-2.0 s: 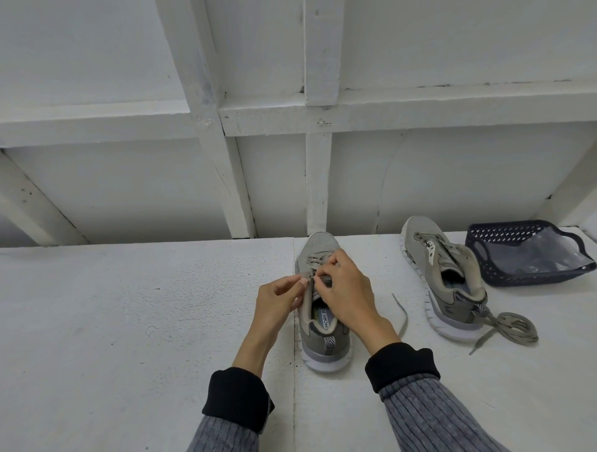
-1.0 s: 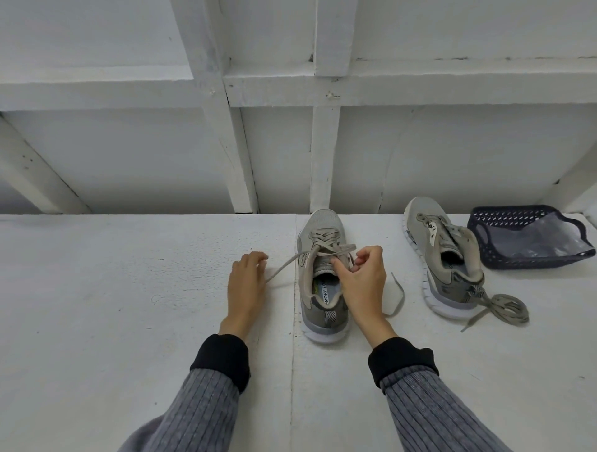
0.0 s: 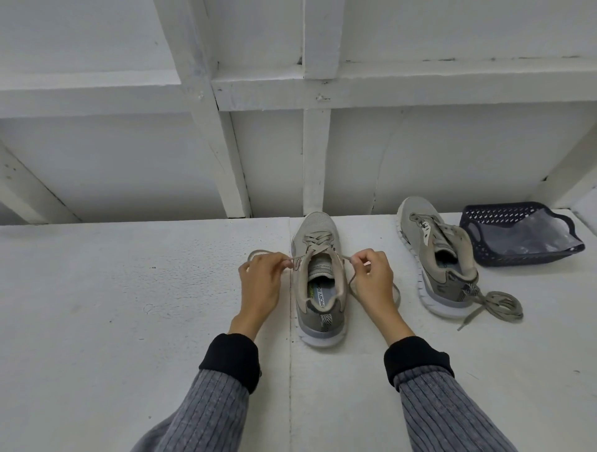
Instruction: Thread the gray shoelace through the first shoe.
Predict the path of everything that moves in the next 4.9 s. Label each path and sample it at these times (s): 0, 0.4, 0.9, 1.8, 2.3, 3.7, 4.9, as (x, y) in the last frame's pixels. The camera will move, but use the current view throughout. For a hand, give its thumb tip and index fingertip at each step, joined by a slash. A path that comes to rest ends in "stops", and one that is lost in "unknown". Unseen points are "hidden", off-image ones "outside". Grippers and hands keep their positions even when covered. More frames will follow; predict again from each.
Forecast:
left hand: (288, 257)/(294, 267) (278, 233)/(294, 236) (306, 237)/(308, 234) (275, 239)/(277, 224) (313, 242)/(322, 238) (325, 253)/(331, 244) (333, 263)/(333, 257)
right hand: (352, 259)/(350, 263) (347, 248)/(346, 250) (330, 235)/(328, 236) (339, 235)/(336, 237) (334, 242)/(330, 241) (343, 246)/(346, 243) (343, 264)/(342, 262)

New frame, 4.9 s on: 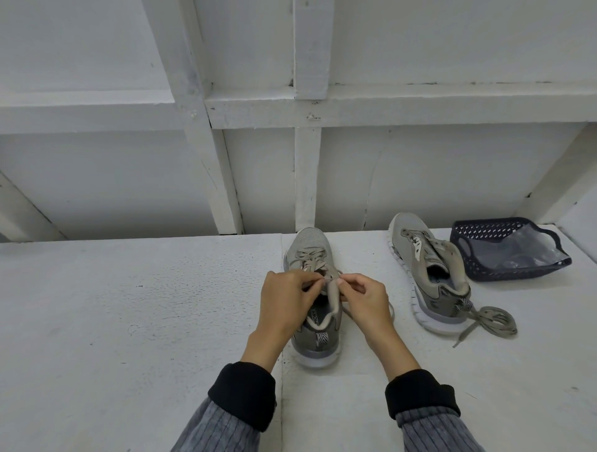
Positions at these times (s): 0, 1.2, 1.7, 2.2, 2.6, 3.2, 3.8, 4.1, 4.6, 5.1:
gray shoelace: (322, 270) (320, 269) (323, 271) (317, 268) (317, 268) (318, 266) (319, 257) (319, 260) (312, 258) (314, 262)
left hand: (325, 278)/(325, 273) (303, 279)/(295, 278) (300, 279)/(298, 271) (300, 279)/(299, 267) (303, 279)/(303, 268) (303, 275)/(301, 268) (329, 263)/(330, 259) (315, 257)/(325, 266) (276, 238)/(281, 258) (289, 265)/(299, 270)
right hand: (336, 280)/(334, 278) (360, 290)/(359, 279) (378, 303)/(374, 307) (340, 280)/(337, 281) (346, 289)/(343, 295) (341, 262)/(333, 256) (324, 254)/(321, 250) (328, 254)/(325, 253) (337, 252)/(334, 238) (338, 252)/(336, 260)

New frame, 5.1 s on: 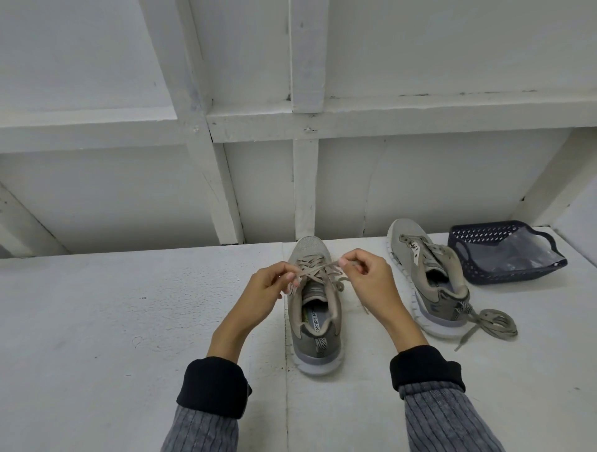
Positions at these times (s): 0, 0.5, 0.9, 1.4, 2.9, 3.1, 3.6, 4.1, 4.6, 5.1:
left hand: (291, 273)/(301, 278) (301, 271)/(303, 274) (302, 278)/(301, 284) (295, 278)/(298, 286) (293, 286)/(297, 285) (249, 290)/(255, 293) (284, 285)/(290, 291) (288, 265)/(294, 262) (300, 263)/(299, 263) (298, 271)/(305, 268)
right hand: (339, 259)/(337, 267) (311, 277)/(306, 269) (316, 280)/(316, 280) (307, 283)/(309, 284) (317, 291)/(336, 269) (319, 291)/(337, 271) (340, 284)/(337, 290) (331, 264)/(323, 259) (325, 260)/(318, 262) (323, 270)/(314, 264)

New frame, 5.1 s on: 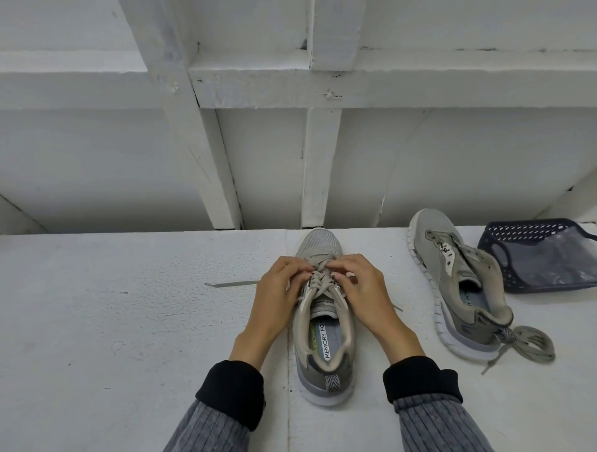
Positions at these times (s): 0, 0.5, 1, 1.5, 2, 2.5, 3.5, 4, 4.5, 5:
left hand: (305, 273)/(314, 270) (305, 268)/(302, 267) (313, 278)/(317, 277) (306, 275)/(304, 273) (304, 276)/(303, 275) (303, 275)/(302, 279) (308, 285)/(314, 284) (307, 281)/(308, 279) (297, 278)/(300, 281) (312, 289)/(316, 289)
right hand: (335, 273)/(325, 266) (344, 263)/(337, 267) (335, 274)/(325, 272) (338, 274)/(333, 274) (340, 274)/(336, 275) (344, 270)/(342, 275) (337, 283)/(333, 279) (337, 278)/(333, 278) (342, 277)/(339, 281) (334, 286)/(328, 285)

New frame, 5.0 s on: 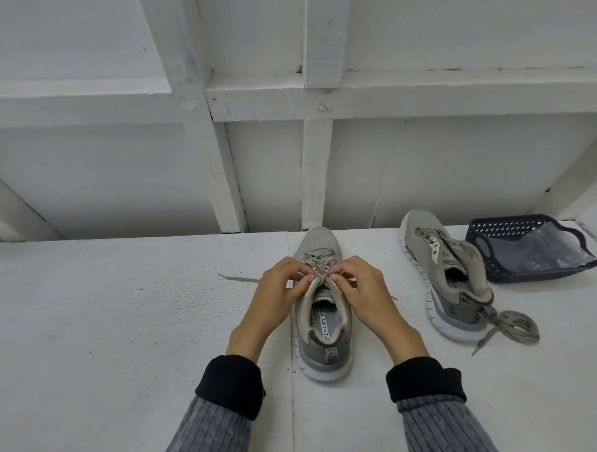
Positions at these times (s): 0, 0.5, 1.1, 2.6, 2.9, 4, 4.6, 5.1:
gray shoelace: (321, 270) (317, 281) (320, 281) (330, 312) (330, 308) (334, 330) stops
left hand: (312, 277)/(316, 276) (305, 270)/(304, 272) (290, 271)/(290, 271) (297, 281)/(300, 290) (275, 293)/(279, 295) (318, 300)/(312, 298) (314, 290)/(313, 285) (323, 304)/(311, 291)
right hand: (332, 273)/(326, 272) (339, 271)/(337, 273) (353, 267)/(352, 271) (346, 286)/(348, 292) (366, 300)/(364, 299) (337, 292)/(333, 286) (324, 293)/(326, 284) (340, 288)/(337, 282)

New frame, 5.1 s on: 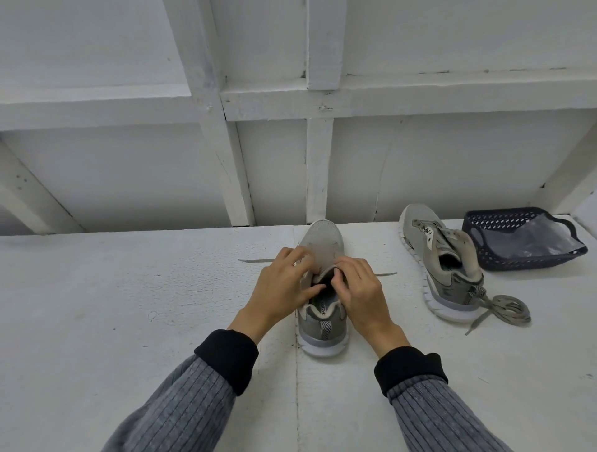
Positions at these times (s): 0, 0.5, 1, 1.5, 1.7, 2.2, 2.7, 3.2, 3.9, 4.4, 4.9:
gray shoelace: (322, 259) (322, 259) (322, 259) (317, 257) (317, 256) (320, 241) (326, 246) (325, 237) (319, 260) stops
left hand: (324, 283)/(313, 272) (313, 267)/(314, 264) (310, 263)/(312, 256) (293, 267)/(295, 286) (282, 238)/(302, 251) (290, 159)/(303, 154) (321, 232)/(323, 235) (307, 241)/(322, 228) (274, 251)/(280, 250) (280, 274)/(295, 252) (280, 265)/(291, 261)
right hand: (340, 269)/(337, 265) (337, 268)/(335, 261) (331, 262)/(328, 255) (347, 269)/(344, 279) (355, 238)/(340, 251) (359, 168)/(355, 157) (339, 230)/(329, 250) (346, 225)/(340, 223) (365, 236)/(353, 239) (360, 274)/(357, 250) (361, 272)/(354, 263)

